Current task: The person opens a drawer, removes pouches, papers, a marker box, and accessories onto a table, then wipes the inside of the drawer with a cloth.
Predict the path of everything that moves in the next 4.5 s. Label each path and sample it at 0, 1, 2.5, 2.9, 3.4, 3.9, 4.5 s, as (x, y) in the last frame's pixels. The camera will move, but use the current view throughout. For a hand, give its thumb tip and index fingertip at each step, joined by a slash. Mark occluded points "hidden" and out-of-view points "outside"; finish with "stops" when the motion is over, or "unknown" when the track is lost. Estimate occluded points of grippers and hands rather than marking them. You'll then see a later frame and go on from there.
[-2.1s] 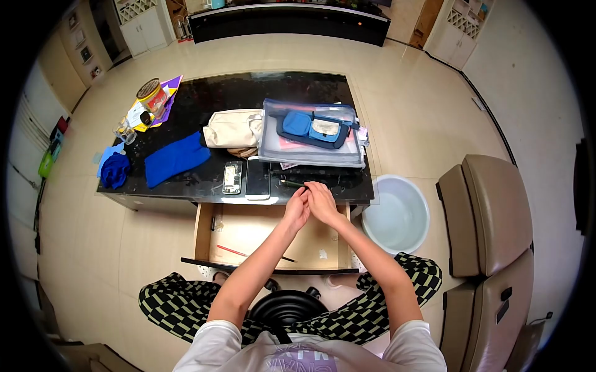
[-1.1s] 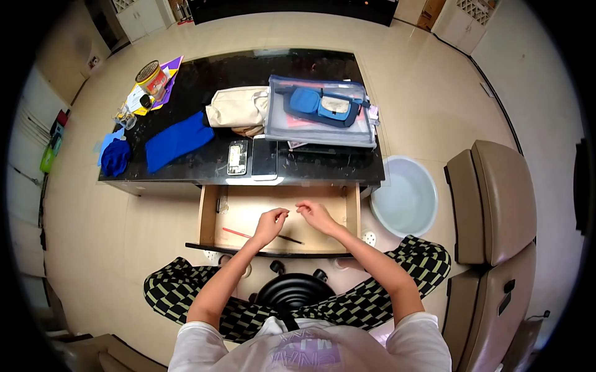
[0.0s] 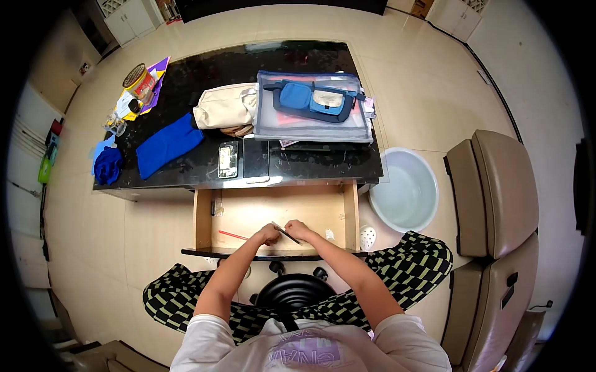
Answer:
black pen with clear cap: (285, 233) (291, 213) (306, 165) stops
left hand: (279, 234)/(279, 237) (288, 220)/(291, 213) (301, 178)/(306, 164) (287, 179)/(294, 163) (249, 215)/(250, 209) (226, 228)/(228, 229) (233, 225)/(237, 228)
right hand: (287, 230)/(285, 228) (294, 215)/(290, 212) (312, 176)/(309, 168) (310, 175)/(307, 166) (280, 206)/(274, 206) (239, 226)/(238, 228) (239, 228)/(240, 231)

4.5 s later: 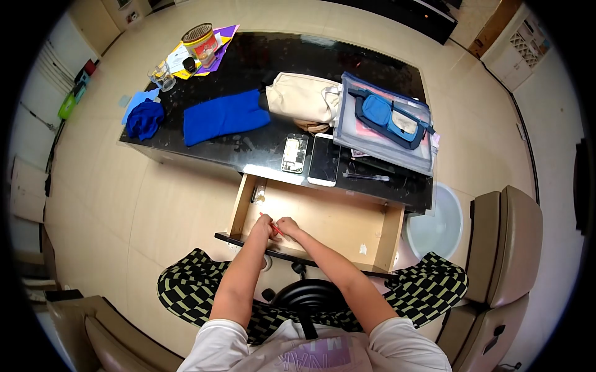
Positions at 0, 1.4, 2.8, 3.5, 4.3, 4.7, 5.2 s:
red pencil: (275, 230) (287, 178) (307, 158) stops
dark blue pen: (253, 194) (253, 194) (253, 194) (261, 195) (269, 197) (272, 203) (277, 209)
left hand: (270, 218)/(274, 222) (287, 187)/(297, 182) (274, 196)/(281, 192) (259, 191)/(254, 184) (262, 190)/(262, 187) (270, 194)/(269, 195) (275, 202)/(274, 202)
right hand: (278, 223)/(277, 226) (297, 190)/(293, 180) (311, 184)/(305, 180) (275, 195)/(271, 192) (272, 190)/(269, 190) (274, 195)/(270, 196) (276, 205)/(271, 203)

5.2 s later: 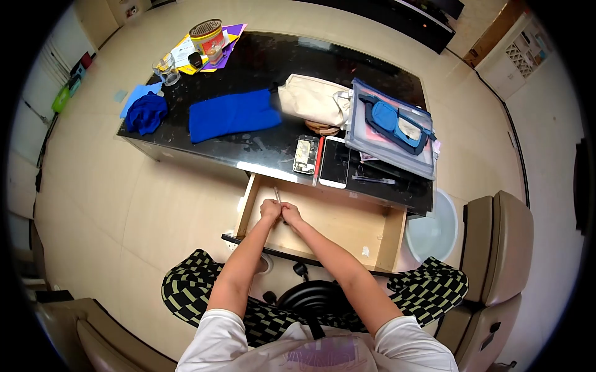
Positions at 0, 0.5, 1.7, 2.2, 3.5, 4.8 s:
dark blue pen: (281, 210) (294, 214) (341, 162) (338, 152) (331, 161) (331, 161)
clear plastic ruler: (278, 200) (289, 203) (343, 158) (346, 160) (343, 167) (343, 167)
folded blue cloth: (234, 114) (234, 114) (234, 114) (234, 114) (231, 113) (306, 215)
left hand: (280, 204)/(278, 204) (295, 213)/(295, 213) (343, 172)/(340, 170) (341, 161)/(336, 156) (218, 134)/(209, 117) (293, 199)/(291, 196)
right hand: (281, 206)/(276, 204) (300, 217)/(296, 210) (347, 184)/(348, 173) (348, 176)/(349, 166) (252, 136)/(250, 119) (322, 208)/(318, 206)

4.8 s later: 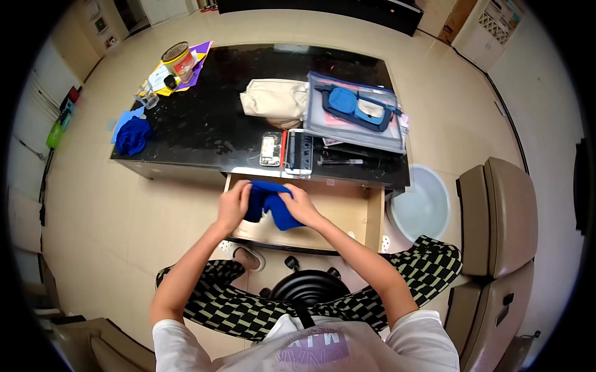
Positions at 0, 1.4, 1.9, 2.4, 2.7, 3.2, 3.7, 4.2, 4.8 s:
folded blue cloth: (270, 201) (339, 211) (318, 223) (312, 217) stops
left hand: (250, 186)/(250, 184) (326, 200)/(328, 195) (309, 205)/(306, 203) (344, 200)/(348, 196) (364, 199)/(367, 194) (359, 205)/(361, 202) (359, 212)/(360, 209) (355, 209)/(356, 207) (328, 165)/(327, 160)
right hand: (281, 192)/(279, 192) (355, 205)/(355, 201) (329, 218)/(327, 218) (361, 208)/(362, 203) (359, 219)/(363, 217) (360, 213)/(365, 210) (360, 209)/(361, 206) (354, 210)/(354, 206) (341, 167)/(338, 159)

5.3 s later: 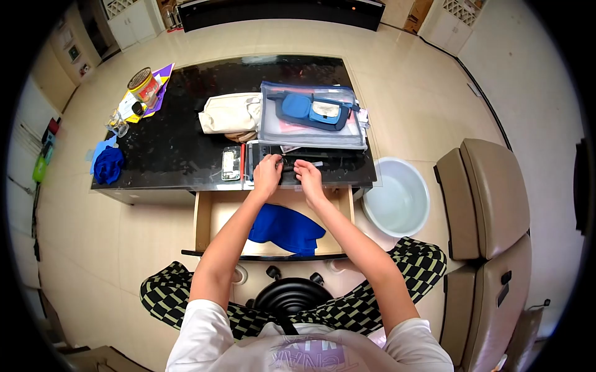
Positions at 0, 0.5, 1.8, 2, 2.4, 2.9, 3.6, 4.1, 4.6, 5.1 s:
folded blue cloth: (284, 228) (284, 228) (283, 232) (288, 228) (297, 195) (299, 196) (302, 200) (302, 210) (302, 211) (312, 194)
left hand: (281, 163)/(280, 159) (283, 186)/(282, 181) (267, 230)/(275, 222) (269, 223)/(276, 217) (279, 199)/(284, 190) (290, 197)/(290, 184) (294, 201)/(298, 188) (292, 218)/(295, 205) (285, 216)/(293, 206) (296, 201)/(307, 184)
right hand: (301, 167)/(296, 161) (307, 194)/(302, 191) (299, 232)/(292, 221) (305, 226)/(297, 219) (314, 194)/(310, 184) (311, 196)/(311, 183) (315, 200)/(308, 188) (318, 214)/(309, 203) (320, 213)/(312, 203) (323, 194)/(321, 183)

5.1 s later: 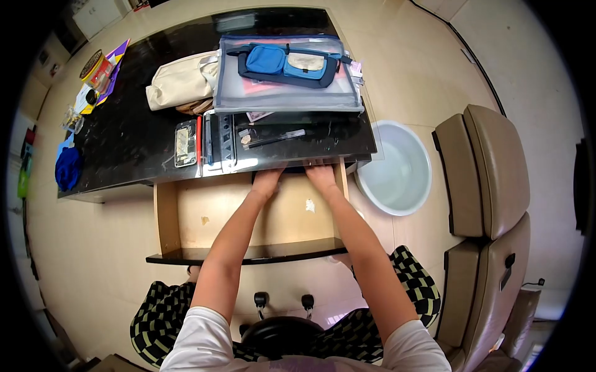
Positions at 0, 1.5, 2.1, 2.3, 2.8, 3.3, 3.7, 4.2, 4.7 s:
folded blue cloth: (293, 170) (293, 191) (291, 195) (290, 175) (291, 176) (294, 172) (293, 174) (295, 178) (295, 189)
left hand: (274, 181)/(286, 160) (278, 201)/(284, 187) (269, 197)/(276, 188) (266, 181)/(273, 170) (279, 185)/(279, 170) (285, 175)/(282, 164) (286, 178)/(284, 164) (288, 189)/(287, 173) (286, 205)/(289, 186)
right hand: (308, 170)/(305, 157) (313, 195)/(306, 184) (317, 197)/(312, 186) (316, 179)/(308, 164) (307, 176)/(306, 159) (304, 173)/(309, 156) (306, 170)/(312, 155) (311, 179)/(315, 166) (312, 196)/(314, 182)

